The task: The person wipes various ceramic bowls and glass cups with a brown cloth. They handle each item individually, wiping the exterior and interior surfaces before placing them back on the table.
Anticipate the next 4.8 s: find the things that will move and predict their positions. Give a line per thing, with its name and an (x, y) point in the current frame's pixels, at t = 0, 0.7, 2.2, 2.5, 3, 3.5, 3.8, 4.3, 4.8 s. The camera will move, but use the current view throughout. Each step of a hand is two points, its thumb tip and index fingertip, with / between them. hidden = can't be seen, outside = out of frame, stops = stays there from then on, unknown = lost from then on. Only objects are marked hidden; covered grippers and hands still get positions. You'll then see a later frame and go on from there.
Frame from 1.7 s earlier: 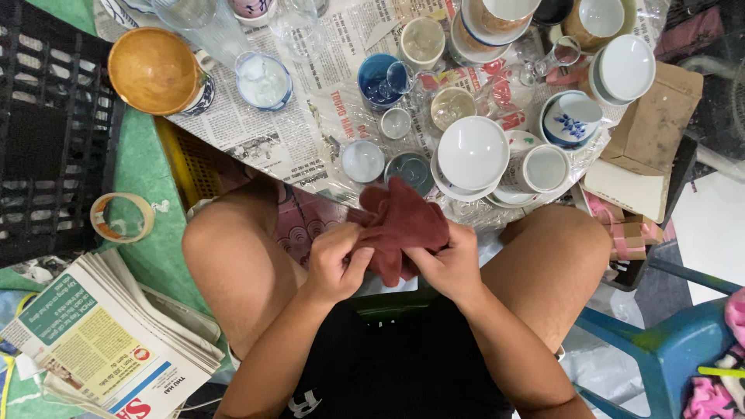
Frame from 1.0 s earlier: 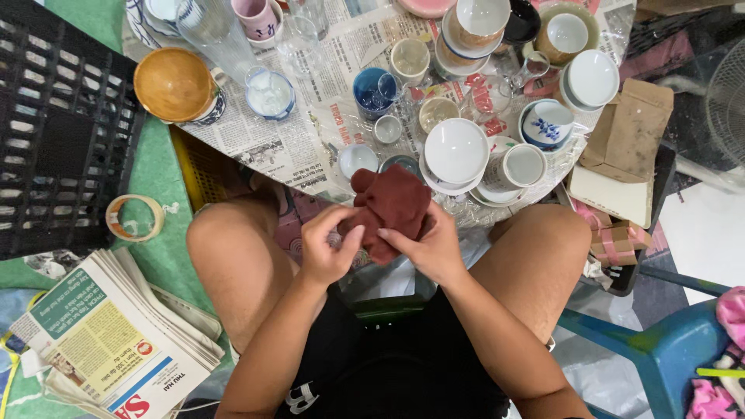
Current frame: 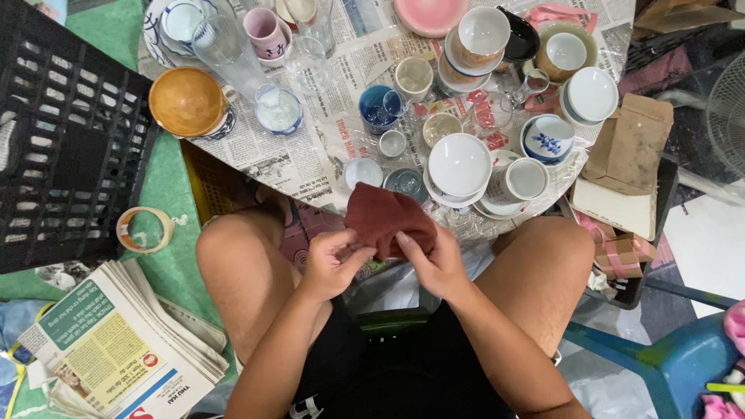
reddish-brown cloth: (389, 220) (389, 238) (386, 236) (386, 226) (388, 243) (387, 230) (389, 236) (389, 233) (386, 230)
left hand: (371, 250)/(373, 244) (373, 248)/(366, 226) (372, 236)/(361, 231) (366, 233)/(361, 227) (364, 248)/(357, 241) (372, 235)/(355, 237) (367, 234)/(358, 235) (372, 237)/(364, 231) (363, 229)/(362, 219)
right hand: (402, 239)/(395, 221) (396, 248)/(405, 223) (403, 229)/(391, 213) (399, 244)/(397, 211) (404, 237)/(399, 223) (385, 253)/(386, 212) (403, 231)/(390, 211) (390, 233)/(389, 208) (390, 240)/(391, 200)

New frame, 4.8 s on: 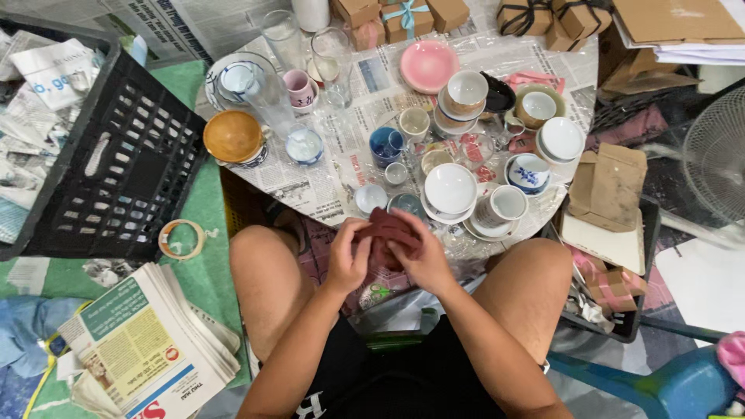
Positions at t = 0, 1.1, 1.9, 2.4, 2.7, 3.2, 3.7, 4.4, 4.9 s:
reddish-brown cloth: (388, 236) (380, 247) (377, 252) (350, 240) (355, 243) (393, 235) (358, 266) (358, 271) (368, 267)
pale green ceramic cup: hidden hidden (377, 260) (377, 258) (386, 254) (371, 248) (278, 187) (237, 123) (236, 133)
left hand: (368, 234)/(368, 225) (352, 221)/(368, 221) (356, 222)/(375, 228) (361, 222)/(365, 217) (310, 215)/(312, 216) (345, 254)/(337, 260) (262, 197)/(264, 210) (229, 132)/(232, 147) (262, 143)/(264, 150)
right hand: (391, 245)/(392, 211) (390, 243)/(388, 222) (384, 260)/(384, 229) (387, 248)/(382, 236) (398, 242)/(392, 231) (407, 245)/(393, 232) (395, 257)/(377, 247) (391, 267)/(382, 257) (409, 266)/(394, 262)

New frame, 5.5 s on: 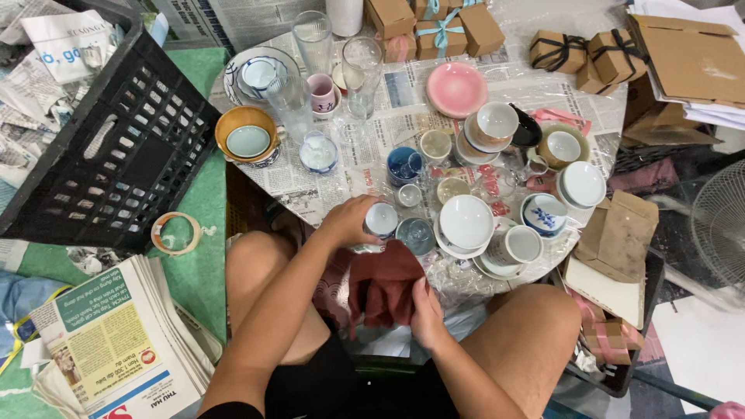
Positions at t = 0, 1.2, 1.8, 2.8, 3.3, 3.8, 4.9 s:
reddish-brown cloth: (384, 282) (388, 290) (393, 333) (404, 325) (417, 280) (411, 322) (413, 293)
blue and white floral teacup: (381, 220) (370, 270) (387, 296) (396, 288) (393, 289) (402, 275) (386, 304)
left hand: (377, 245)/(379, 199) (358, 261)/(391, 258) (392, 312)/(390, 275) (393, 313)/(402, 265) (391, 286)/(399, 271) (390, 290)/(410, 254) (409, 325)/(408, 274)
right hand: (422, 279)/(401, 266) (403, 312)/(394, 292) (402, 326)/(385, 316) (412, 313)/(395, 314) (407, 314)/(396, 309) (414, 293)/(402, 293) (409, 319)/(416, 269)

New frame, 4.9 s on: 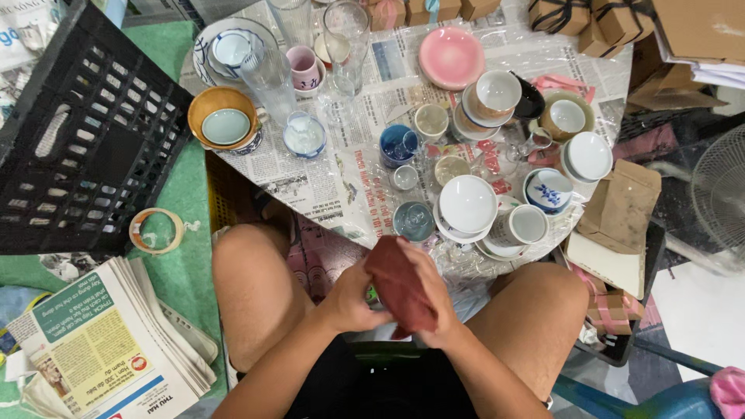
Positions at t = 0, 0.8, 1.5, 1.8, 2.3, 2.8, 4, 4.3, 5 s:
reddish-brown cloth: (402, 285) (390, 288) (403, 293) (406, 293) (391, 276) (414, 268) (419, 274) (411, 249) (370, 255)
blue and white floral teacup: (374, 296) (371, 268) (385, 269) (389, 265) (397, 243) (393, 250) (368, 270) (348, 276) hidden
left hand: (399, 316)/(396, 263) (365, 265)/(378, 245) (389, 300)/(390, 243) (387, 293)/(386, 243) (362, 266)/(385, 220) (391, 271)/(395, 223) (351, 287)/(383, 242) (324, 295)/(372, 250) (377, 258)/(399, 235)
right hand: (398, 313)/(404, 260) (391, 292)/(392, 290) (400, 290)/(400, 283) (404, 274)/(399, 270) (404, 270)/(406, 266) (402, 276)/(403, 265) (461, 241)/(417, 228) (428, 247)/(417, 238) (389, 294)/(374, 279)

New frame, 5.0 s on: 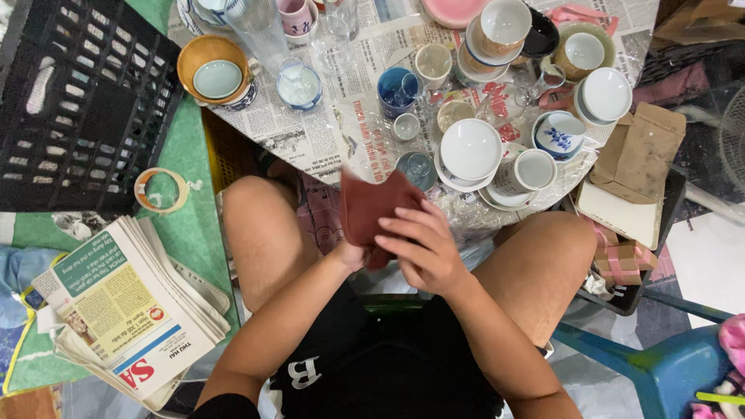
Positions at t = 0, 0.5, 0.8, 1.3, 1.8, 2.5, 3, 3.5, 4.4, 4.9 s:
reddish-brown cloth: (376, 212) (382, 238) (386, 233) (385, 205) (418, 230) (386, 233) (378, 218) (414, 222) (415, 217) (399, 226)
blue and white floral teacup: hidden hidden hidden (401, 217) (398, 215) (391, 220) (386, 224) (390, 223) (398, 221) (391, 213)
left hand: (384, 217)/(406, 194) (388, 233)/(399, 212) (379, 216)/(398, 216) (407, 235)/(399, 194) (411, 233)/(402, 190) (371, 207)/(399, 207) (400, 244)/(388, 205) (411, 232)/(408, 194) (409, 240)/(400, 188) (396, 236)/(388, 208)
right hand: (396, 251)/(380, 236) (377, 252)/(382, 203) (384, 246)/(385, 207) (425, 208)/(410, 190) (430, 210)/(417, 181) (380, 244)/(380, 202) (404, 212)/(396, 186) (418, 208)/(413, 187) (416, 220)/(408, 185) (402, 209)/(397, 185)

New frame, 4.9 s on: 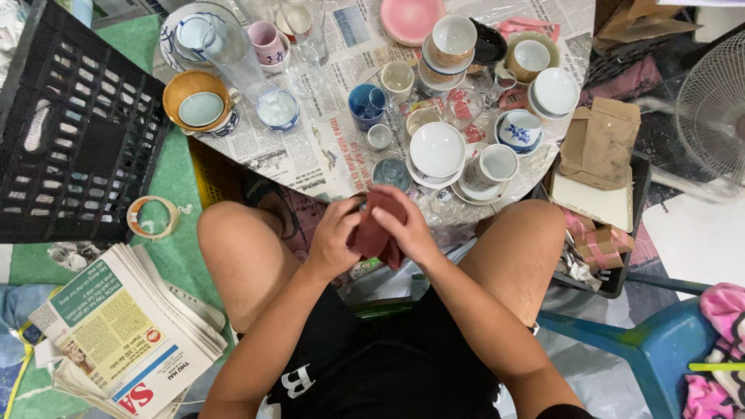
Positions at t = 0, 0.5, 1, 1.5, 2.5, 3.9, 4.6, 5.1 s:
reddish-brown cloth: (377, 227) (374, 222) (383, 226) (408, 233) (350, 229) (371, 247) (387, 245) (389, 242)
blue and white floral teacup: (369, 215) (362, 208) (374, 211) (384, 215) (330, 212) (358, 223) (381, 214) (363, 223)
left hand: (375, 237)/(364, 210) (375, 237)/(363, 204) (380, 222)/(379, 195) (399, 241)/(373, 185) (324, 219)/(346, 200) (336, 219)/(359, 203) (383, 233)/(389, 202) (369, 254)/(366, 197)
right hand: (378, 210)/(373, 189) (381, 219)/(374, 190) (392, 212)/(383, 187) (425, 189)/(395, 182) (382, 235)/(372, 220) (370, 244)/(359, 231) (392, 233)/(384, 228) (390, 219)/(378, 214)

